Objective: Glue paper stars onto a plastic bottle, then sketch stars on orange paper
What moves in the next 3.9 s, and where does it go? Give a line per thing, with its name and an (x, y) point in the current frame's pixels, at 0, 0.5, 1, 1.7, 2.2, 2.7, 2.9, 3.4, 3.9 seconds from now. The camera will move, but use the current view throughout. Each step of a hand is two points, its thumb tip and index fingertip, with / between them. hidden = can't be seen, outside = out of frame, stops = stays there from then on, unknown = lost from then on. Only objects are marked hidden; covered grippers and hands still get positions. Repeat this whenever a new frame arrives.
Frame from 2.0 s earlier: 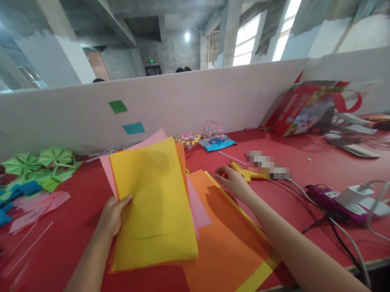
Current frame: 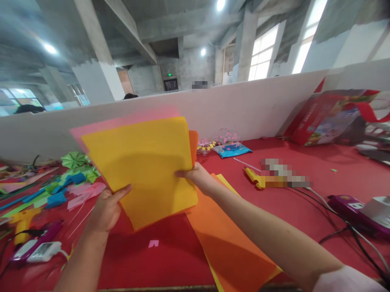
stack of yellow, pink and orange paper: (146, 169) (138, 223) (147, 199) (143, 187) (123, 218) (125, 216) (132, 213) (125, 212) (125, 212)
orange sheet paired with yellow sheet: (229, 242) (229, 242) (229, 242) (229, 242) (229, 242) (229, 242) (229, 242) (228, 236) (222, 231)
left hand: (134, 187)/(130, 176) (132, 193)/(134, 187) (140, 196)/(142, 197) (134, 205)/(131, 200) (117, 218)/(110, 214) (110, 206)/(103, 200) (126, 202)/(121, 196) (191, 195)/(189, 191) (180, 202)/(177, 202)
right hand: (176, 177)/(173, 171) (172, 180)/(169, 180) (169, 185)/(166, 182) (162, 183)/(161, 181) (182, 187)/(182, 183) (220, 186)/(218, 185) (228, 187)/(225, 183) (224, 196)/(218, 183) (232, 209)/(228, 209)

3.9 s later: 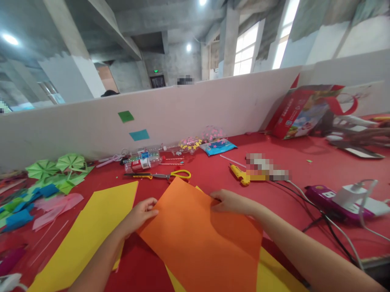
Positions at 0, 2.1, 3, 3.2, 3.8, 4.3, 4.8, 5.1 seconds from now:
orange sheet paired with yellow sheet: (204, 239) (166, 202) (190, 231) (193, 234) (194, 239) (207, 232) (212, 229) (212, 230)
left hand: (163, 209)/(161, 209) (110, 228)/(111, 226) (139, 195)/(157, 206) (154, 204)/(159, 202) (164, 201)/(162, 199) (167, 203)/(164, 193) (174, 200)/(172, 205) (179, 197)/(179, 197)

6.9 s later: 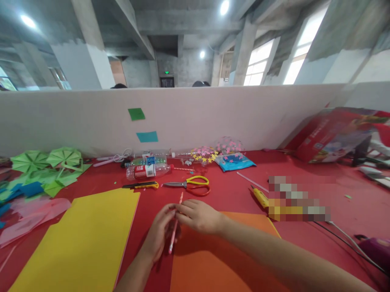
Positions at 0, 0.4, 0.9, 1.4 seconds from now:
pink patterned pencil: (176, 223) (163, 221) (156, 222) (173, 232)
yellow utility knife: (143, 186) (143, 186) (144, 185) (209, 217)
left hand: (177, 209)/(179, 210) (171, 204)/(171, 211) (158, 202)/(159, 214) (186, 212)/(185, 213)
right hand: (179, 220)/(177, 220) (183, 205)/(176, 206) (144, 187)/(146, 180) (213, 222)/(206, 229)

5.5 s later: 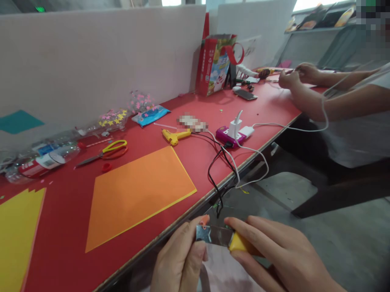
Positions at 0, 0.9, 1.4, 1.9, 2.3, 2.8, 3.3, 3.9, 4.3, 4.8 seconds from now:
pink patterned pencil: hidden (207, 233) (207, 226) (205, 221) (205, 223) (200, 222) (202, 220) (201, 218) (207, 219) (197, 227)
yellow utility knife: (236, 242) (235, 247) (232, 241) (228, 234) (229, 234) (237, 233) (227, 234) (239, 221) (231, 233) (233, 232)
right hand: (239, 244)/(227, 224) (240, 252)/(228, 233) (235, 245)/(226, 226) (232, 237)/(225, 221) (233, 235)/(226, 220) (241, 236)/(232, 219) (230, 236)/(223, 221) (241, 227)/(233, 210) (235, 237)/(226, 220) (237, 237)/(230, 219)

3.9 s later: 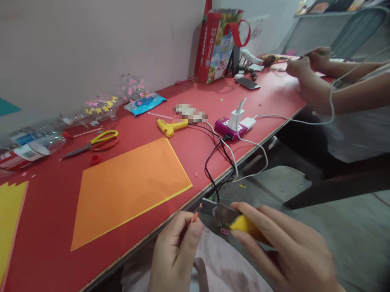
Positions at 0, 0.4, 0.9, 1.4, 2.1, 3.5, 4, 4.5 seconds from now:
pink patterned pencil: (195, 217) (202, 218) (191, 228) (197, 223) (206, 217) (207, 216) (210, 215) (206, 218)
yellow utility knife: (238, 222) (229, 236) (230, 236) (234, 225) (232, 236) (235, 234) (236, 235) (251, 220)
left hand: (199, 219)/(202, 232) (197, 231)/(202, 215) (207, 229)/(208, 245) unknown
right hand: (240, 230)/(232, 210) (233, 242)/(223, 221) (235, 242)/(227, 220) (240, 230)/(234, 212) (236, 241)/(227, 222) (241, 239)/(230, 219) (242, 238)/(232, 219) (251, 226)/(243, 208)

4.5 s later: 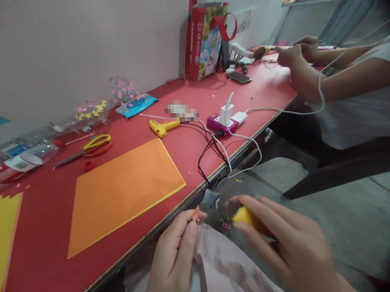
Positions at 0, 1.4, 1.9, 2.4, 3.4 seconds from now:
pink patterned pencil: (196, 216) (202, 210) (193, 221) (191, 225) (195, 238)
yellow utility knife: (239, 214) (226, 228) (234, 217) (228, 223) (235, 213)
left hand: (200, 218)/(207, 221) (203, 221)/(208, 215) (203, 222)/(204, 215) (201, 223)/(203, 220) (199, 217)/(207, 228)
right hand: (239, 221)/(232, 203) (230, 233)/(223, 216) (238, 219)/(231, 204) (237, 217)/(228, 203) (239, 214)/(231, 200)

